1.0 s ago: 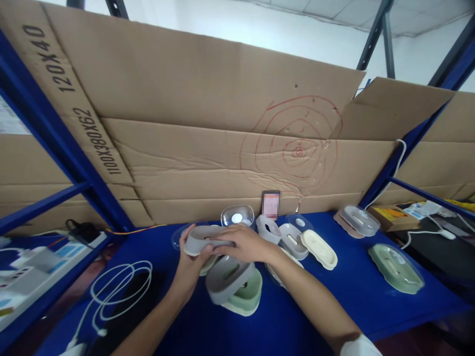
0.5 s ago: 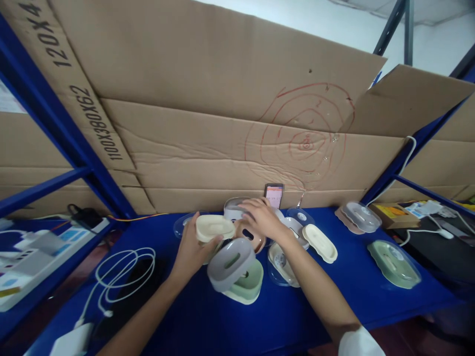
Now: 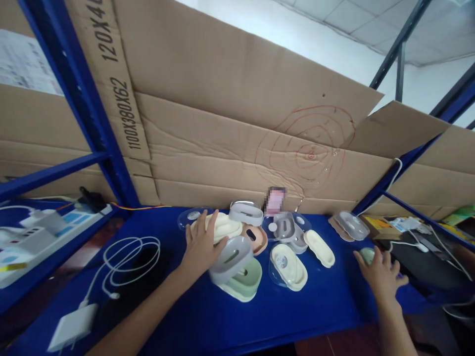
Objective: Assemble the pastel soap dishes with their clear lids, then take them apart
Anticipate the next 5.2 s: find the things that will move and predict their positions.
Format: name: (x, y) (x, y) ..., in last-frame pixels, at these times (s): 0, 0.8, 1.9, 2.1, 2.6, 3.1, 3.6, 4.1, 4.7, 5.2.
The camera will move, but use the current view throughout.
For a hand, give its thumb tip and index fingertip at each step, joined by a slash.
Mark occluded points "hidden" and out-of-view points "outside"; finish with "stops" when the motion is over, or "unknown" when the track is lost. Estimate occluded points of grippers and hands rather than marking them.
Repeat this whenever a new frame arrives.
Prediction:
green slotted soap dish insert: (330, 252) (230, 228) (223, 220) (231, 204) (262, 214) (271, 221) stops
cream soap dish base: hidden hidden (219, 238) (225, 225) (214, 216) (213, 211) stops
clear oval lid: (337, 249) (236, 221) hidden hidden hidden hidden hidden hidden hidden hidden
gray slotted soap dish insert: (353, 226) (353, 226) (353, 226) (353, 226) (353, 226) (345, 218) (342, 222) (234, 231) (221, 220) (257, 201)
cream soap dish base: hidden hidden hidden hidden hidden hidden hidden hidden (225, 231) (213, 215)
clear oval lid: (354, 223) (354, 223) (354, 223) (354, 223) (354, 223) (345, 216) (342, 220) (234, 226) (242, 208) (241, 215)
left hand: (227, 236)/(216, 214) (225, 246)/(217, 209) (221, 227)/(205, 206) (225, 229)/(207, 206) (210, 219)/(202, 211) (223, 230)/(219, 218) (231, 240)/(234, 235) (237, 252)/(219, 214) (226, 229)/(204, 208) (218, 223)/(196, 206)

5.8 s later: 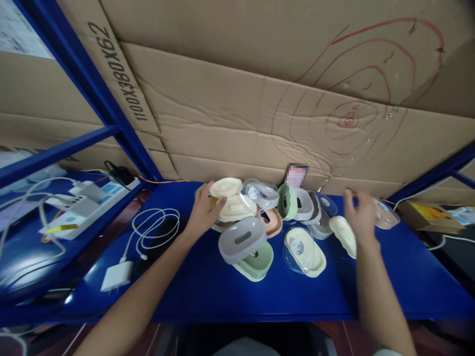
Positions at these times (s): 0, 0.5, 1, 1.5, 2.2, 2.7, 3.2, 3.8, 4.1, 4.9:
pink slotted soap dish insert: (384, 215) (366, 203) (251, 214) (238, 202) (266, 176) (273, 180) stops
cream soap dish base: hidden hidden (251, 230) (219, 216) (245, 202) (244, 193) (258, 306) (286, 302) (280, 294) (269, 271)
clear oval lid: (386, 212) (373, 203) (251, 191) (262, 197) stops
green slotted soap dish insert: (257, 258) (257, 258) (257, 258) (257, 258) (257, 258) (257, 258) (257, 258) (257, 258) (246, 272) (232, 304)
left hand: (224, 198)/(215, 183) (234, 211)/(232, 194) (247, 224)/(232, 188) (240, 215)/(221, 188) (241, 213)/(237, 202) (238, 212)/(238, 207) (238, 329)/(247, 322) (251, 297)/(262, 279) (241, 283)/(245, 269) (236, 265)/(241, 256)
right hand: (344, 191)/(342, 188) (363, 204)/(376, 195) (259, 193)/(251, 186) (239, 217)/(231, 208) (269, 183)/(263, 171) (275, 272)/(266, 258) (299, 315)/(295, 296) (292, 324)/(285, 313) (282, 313)/(277, 304) (278, 293)/(284, 263)

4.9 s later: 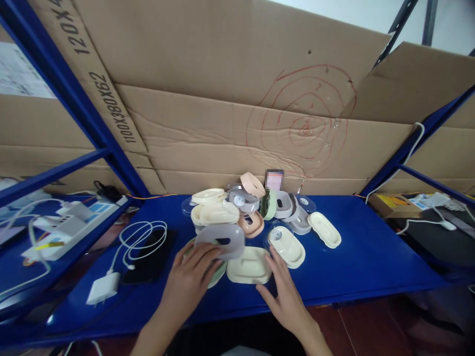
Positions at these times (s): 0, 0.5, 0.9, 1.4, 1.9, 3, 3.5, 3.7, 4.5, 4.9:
cream soap dish base: (249, 265) (252, 283) (250, 287) (250, 286) (250, 286) (248, 288) hidden hidden hidden hidden
gray slotted soap dish insert: (220, 241) (252, 262) (251, 268) (249, 267) (249, 267) (247, 269) (247, 269) (247, 269) (250, 268) (313, 248)
clear oval lid: (278, 238) (278, 238) (278, 238) (278, 238) (290, 248) (249, 261) (246, 265) (247, 265) (250, 265) (313, 245)
left hand: (218, 260)/(223, 253) (244, 279)/(252, 268) (246, 286)/(251, 278) (220, 276)/(223, 261) (240, 294)/(250, 282) (240, 284)/(236, 260) (240, 284)/(237, 267) (239, 286)/(240, 267) (240, 284)/(241, 264) (241, 286)/(242, 261)
right hand: (261, 286)/(263, 256) (259, 285)/(251, 271) (255, 292)/(250, 276) (268, 278)/(261, 263) (277, 258)/(294, 240) (263, 284)/(254, 279) (254, 289)/(250, 262) (256, 288)/(255, 260) (256, 290)/(253, 261) (312, 267)/(324, 246)

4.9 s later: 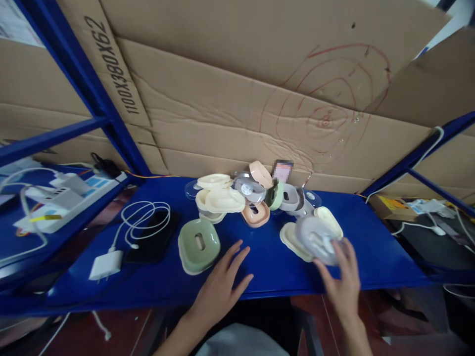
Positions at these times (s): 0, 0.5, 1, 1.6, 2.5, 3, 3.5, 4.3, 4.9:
gray slotted soap dish insert: (318, 241) (363, 237) stops
green slotted soap dish insert: (199, 243) (199, 241) (187, 239) stops
cream soap dish base: (296, 241) (296, 241) (315, 238) (281, 255) (268, 254) (247, 241) (249, 243) (262, 242) (261, 254)
clear oval lid: (320, 238) (364, 234) stops
pink slotted soap dish insert: (255, 212) (255, 212) (255, 212) (255, 212) (255, 212) (256, 212) (260, 216) (265, 239) (254, 247)
left hand: (245, 271)/(248, 248) (212, 264)/(220, 253) (227, 273)/(246, 270) (235, 259)/(251, 248) (250, 269)/(258, 265) (238, 261)/(245, 255) (240, 260)/(247, 256) (242, 265)/(254, 246) (241, 262)/(248, 250)
right hand: (315, 259)/(330, 240) (360, 242)/(374, 235) (294, 261)/(291, 249) (266, 274)/(259, 255) (269, 270)/(263, 257) (259, 236)/(251, 222) (270, 228)/(265, 221) (284, 243)/(281, 230) (266, 264)/(256, 254)

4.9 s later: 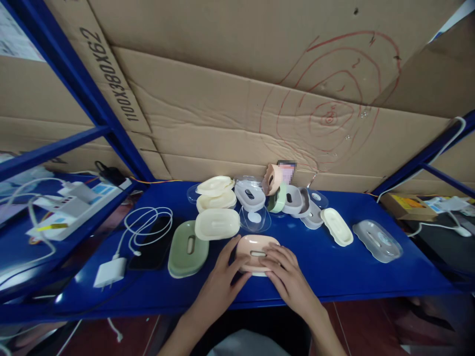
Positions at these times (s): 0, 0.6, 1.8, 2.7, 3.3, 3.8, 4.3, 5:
clear oval lid: (252, 188) (252, 188) (252, 188) (259, 255) (259, 256) (316, 234) (331, 220) (347, 203)
pink slotted soap dish insert: (258, 254) (260, 256) (259, 254) (259, 259) (259, 260) (314, 237) (329, 223) (346, 206)
left hand: (244, 270)/(251, 257) (246, 275)/(257, 259) (244, 274)/(253, 262) (244, 276)/(248, 257) (241, 275)/(246, 261) (241, 274)/(245, 252) (205, 270)/(215, 262) (212, 256)/(217, 245)
right hand: (271, 273)/(259, 262) (272, 271)/(263, 259) (317, 259)/(321, 244) (272, 281)/(266, 257) (272, 282)/(266, 258) (320, 256)/(325, 233) unknown

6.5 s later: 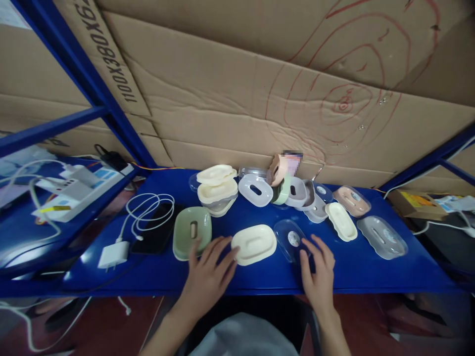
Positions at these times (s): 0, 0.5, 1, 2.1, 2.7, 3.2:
cream soap dish base: (254, 244) (253, 245) (262, 253) (253, 255) (255, 263) hidden
clear oval lid: (292, 239) (307, 234) (307, 234) (300, 227) (261, 239) (253, 244)
green slotted soap dish insert: (192, 231) (201, 227) (256, 237) (251, 239) (254, 245) (254, 248)
left hand: (231, 258)/(237, 249) (211, 250)/(213, 236) (244, 262)/(258, 254) (238, 255)/(244, 250) (239, 258)/(242, 232) (241, 259)/(245, 233)
right hand: (303, 254)/(302, 241) (271, 268)/(263, 250) (277, 259)/(274, 236) (292, 241)/(300, 227) (283, 255)/(281, 235) (272, 264)/(263, 244)

